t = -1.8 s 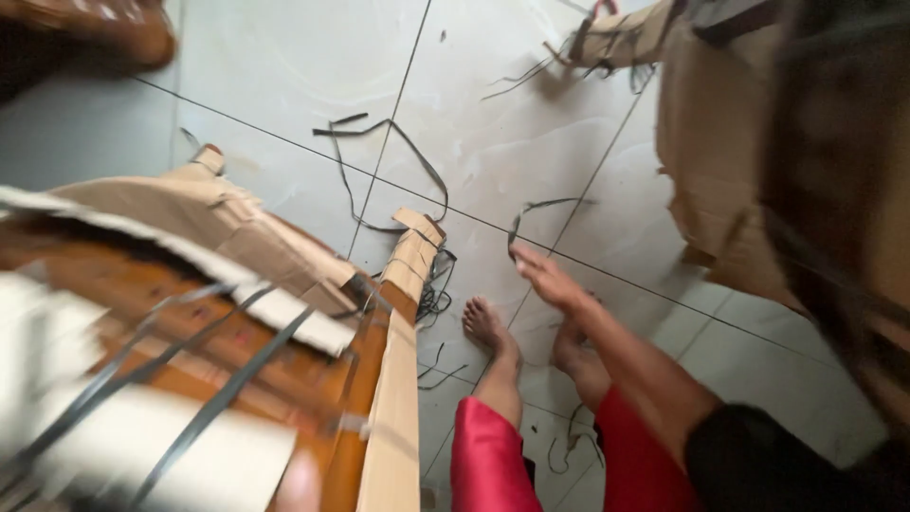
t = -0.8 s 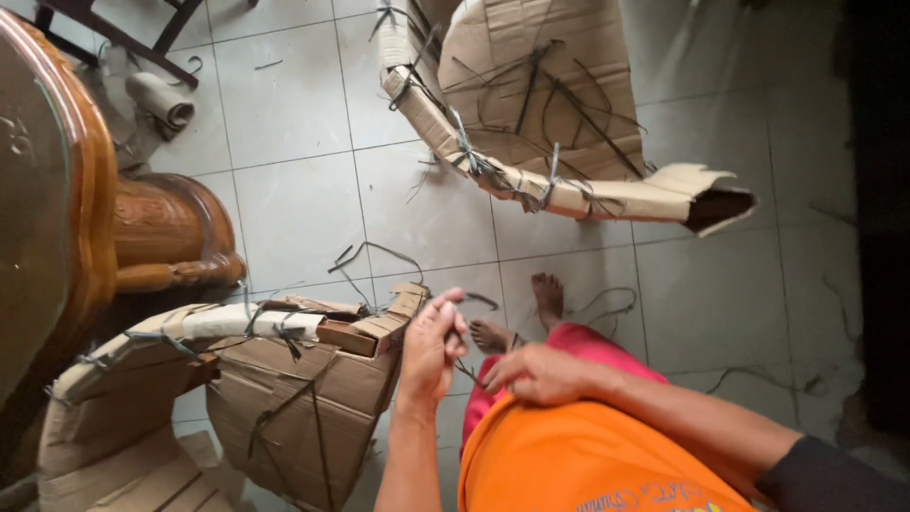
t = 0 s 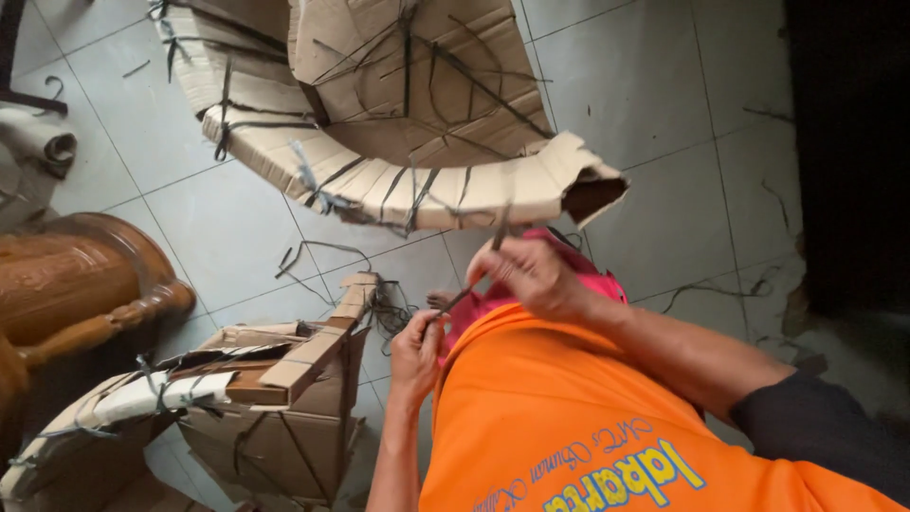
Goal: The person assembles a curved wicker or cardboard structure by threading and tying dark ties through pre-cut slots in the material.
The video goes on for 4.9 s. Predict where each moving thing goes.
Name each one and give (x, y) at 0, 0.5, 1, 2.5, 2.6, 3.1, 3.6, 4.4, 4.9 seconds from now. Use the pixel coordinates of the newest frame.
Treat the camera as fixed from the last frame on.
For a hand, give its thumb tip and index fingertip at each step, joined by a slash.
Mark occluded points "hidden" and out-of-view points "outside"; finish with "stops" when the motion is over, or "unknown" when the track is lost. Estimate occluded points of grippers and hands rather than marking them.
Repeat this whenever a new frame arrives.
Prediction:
dark plastic tie strip: (472, 284) (511, 173) (533, 213) (528, 212) (541, 217) (503, 194) (502, 240) (524, 163) (531, 223)
left hand: (436, 320)/(448, 316) (488, 260)/(502, 269) (494, 253)/(503, 252) (528, 255)/(532, 258) (526, 259)/(531, 263) (507, 237)/(517, 245) (501, 241)/(506, 251) (506, 213)/(511, 204) (537, 214)/(521, 194)
right hand: (480, 255)/(470, 281) (521, 80)/(513, 101) (514, 159)/(522, 158) (487, 140)/(494, 144) (486, 122)/(488, 123) (518, 217)/(497, 217) (500, 223)/(490, 226) (538, 168)/(543, 168) (530, 224)/(537, 220)

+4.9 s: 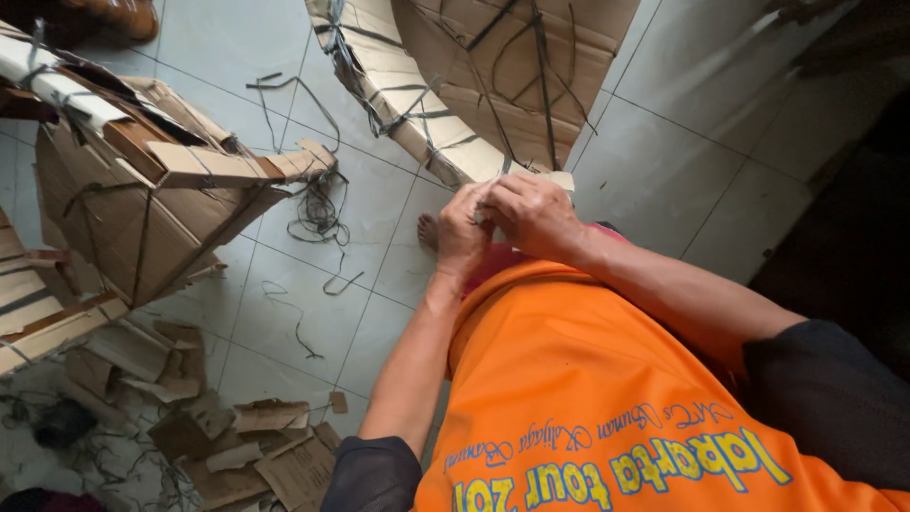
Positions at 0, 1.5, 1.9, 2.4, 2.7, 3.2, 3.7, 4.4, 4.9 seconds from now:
dark plastic tie strip: (486, 208) (473, 183) (474, 183) (472, 201) (477, 209) (493, 208) (489, 209) (489, 204) (492, 197)
left hand: (498, 208)/(498, 181) (472, 166)/(475, 192) (466, 163)/(474, 192) (453, 159)/(470, 182) (454, 169)/(452, 164) (505, 217)/(490, 205) (497, 216)/(486, 200) (487, 211)/(483, 225) (476, 220)/(476, 229)
right hand: (484, 207)/(492, 208) (489, 191)/(481, 184) (482, 193)/(479, 188) (482, 205)/(484, 205) (489, 210)/(497, 206) (500, 210)/(502, 208) (494, 203)/(497, 203) (491, 201)/(492, 198) (498, 178)/(506, 182)

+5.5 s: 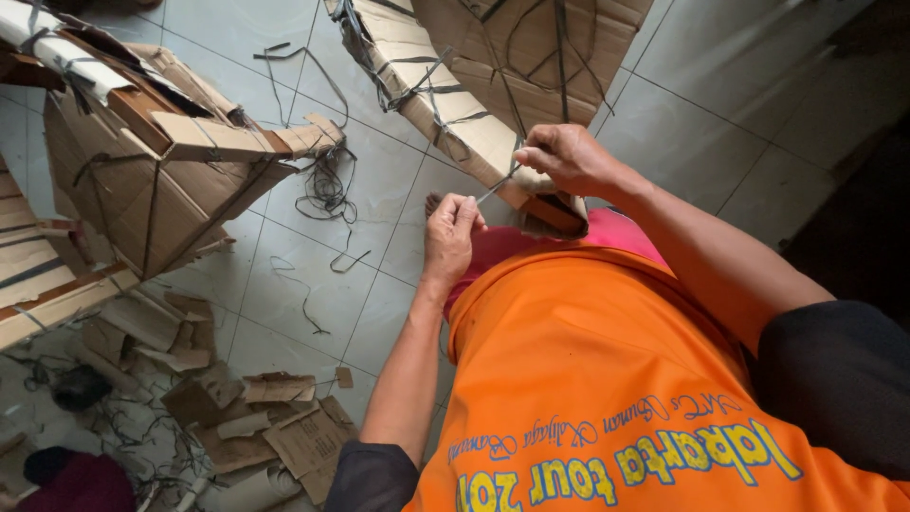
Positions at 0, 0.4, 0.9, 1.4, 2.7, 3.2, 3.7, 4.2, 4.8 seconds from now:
dark plastic tie strip: (500, 182) (504, 176) (504, 180) (508, 174) (514, 164) (505, 156) (508, 152) (501, 166) (502, 171)
left hand: (471, 196)/(479, 218) (463, 193)/(473, 208) (456, 192)/(464, 210) (490, 191)/(485, 199) (516, 173)/(519, 165) (509, 171)/(509, 167) (509, 173)/(507, 169) (484, 179)/(482, 170) (496, 185)/(486, 204)
right hand: (517, 155)/(527, 161) (509, 157)/(521, 160) (515, 154)/(527, 157) (516, 154)/(526, 156) (517, 148)/(515, 154) (513, 154)/(511, 155) (519, 139)/(511, 116) (507, 142)/(514, 153) (509, 145)/(515, 162)

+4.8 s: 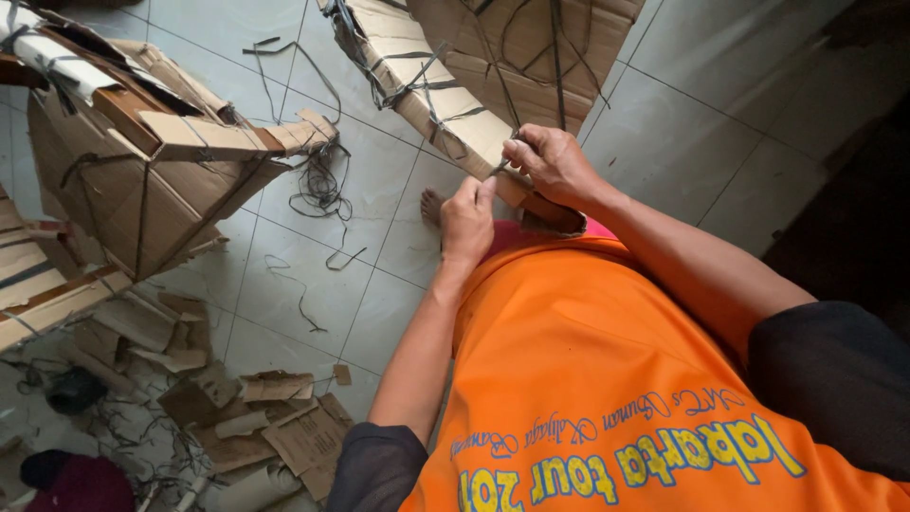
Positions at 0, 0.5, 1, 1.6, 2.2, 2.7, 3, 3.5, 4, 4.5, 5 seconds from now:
dark plastic tie strip: (499, 168) (499, 170) (501, 170) (488, 161) (497, 160) (488, 167) (484, 167) (494, 169) (500, 165) (494, 149) (499, 150)
left hand: (493, 182)/(484, 201) (484, 202)/(478, 221) (483, 193)/(488, 212) (488, 168)/(491, 170) (478, 164)/(483, 176) (478, 165)/(484, 174) (478, 166)/(480, 172) (490, 187)/(487, 191) (492, 182)/(497, 193) (500, 165)/(504, 148) (499, 167)/(502, 159)
right hand: (506, 141)/(512, 158) (503, 139)/(510, 156) (507, 140)/(512, 160) (489, 140)/(494, 154) (498, 185)/(506, 179) (499, 172)/(492, 159) (481, 174)/(491, 170) (495, 150)/(505, 156) (497, 148)/(508, 157) (500, 148)/(513, 156) (505, 151)/(481, 135)

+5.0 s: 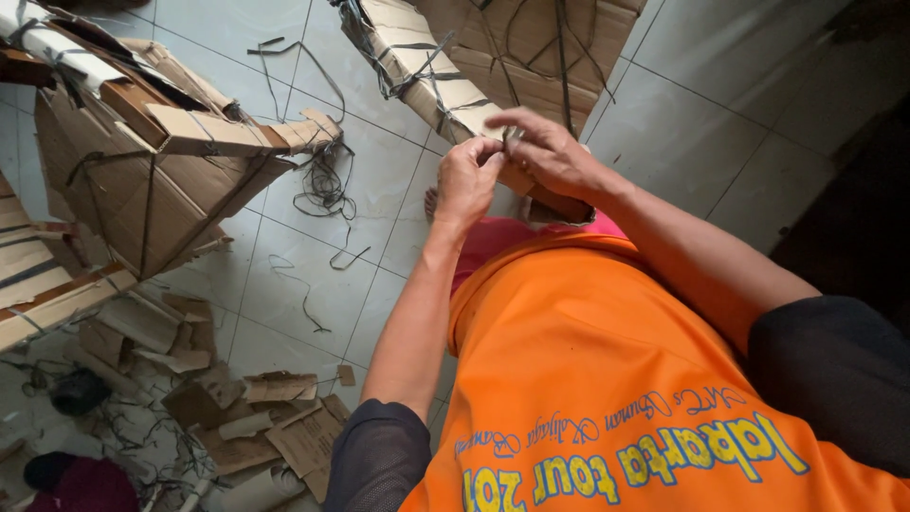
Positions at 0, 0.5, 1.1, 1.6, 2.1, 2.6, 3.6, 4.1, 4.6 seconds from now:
dark plastic tie strip: (506, 141) (493, 142) (490, 143) (492, 151) (492, 155) (494, 157) (497, 153) (489, 164) (503, 155)
left hand: (505, 159)/(509, 150) (501, 152)/(502, 147) (495, 150)/(496, 148) (491, 152)/(493, 149) (493, 161)/(485, 149) (495, 163)/(472, 150) (495, 162)/(467, 149) (490, 162)/(466, 155) (483, 176)/(467, 165)
right hand: (512, 140)/(488, 125) (504, 148)/(499, 147) (509, 152)/(510, 152) (504, 160)/(501, 158) (504, 161)/(499, 157) (502, 156)/(500, 158) (504, 158)/(506, 159) (487, 154)/(485, 153) (508, 116)/(508, 142)

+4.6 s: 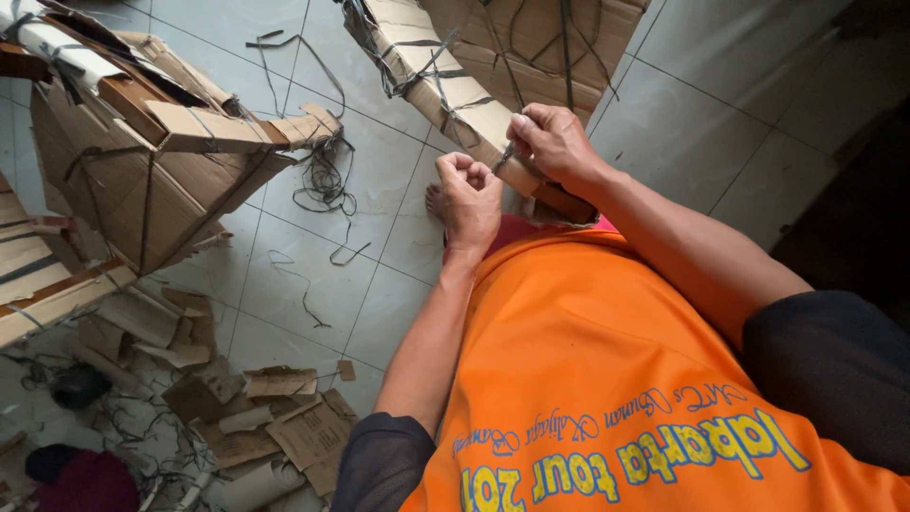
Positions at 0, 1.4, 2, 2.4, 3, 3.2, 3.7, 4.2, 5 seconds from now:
thin dark tie strip: (512, 27) (512, 27) (512, 27) (512, 27) (535, 28) (549, 18) (471, 9) (418, 167) (353, 195)
left hand: (486, 175)/(470, 165) (446, 212)/(432, 215) (444, 89)/(408, 102) (441, 104)/(407, 120) (440, 100)/(407, 118) (441, 99)/(404, 117) (438, 97)/(402, 110) (404, 141)/(423, 143) (243, 154)/(277, 145)
right hand: (512, 116)/(512, 142) (546, 181)/(548, 163) (564, 118)/(555, 120) (556, 99)/(554, 88) (562, 99)/(555, 99) (553, 98)/(545, 91) (492, 116)/(475, 75) (438, 210)/(423, 205) (514, 132)/(518, 147)

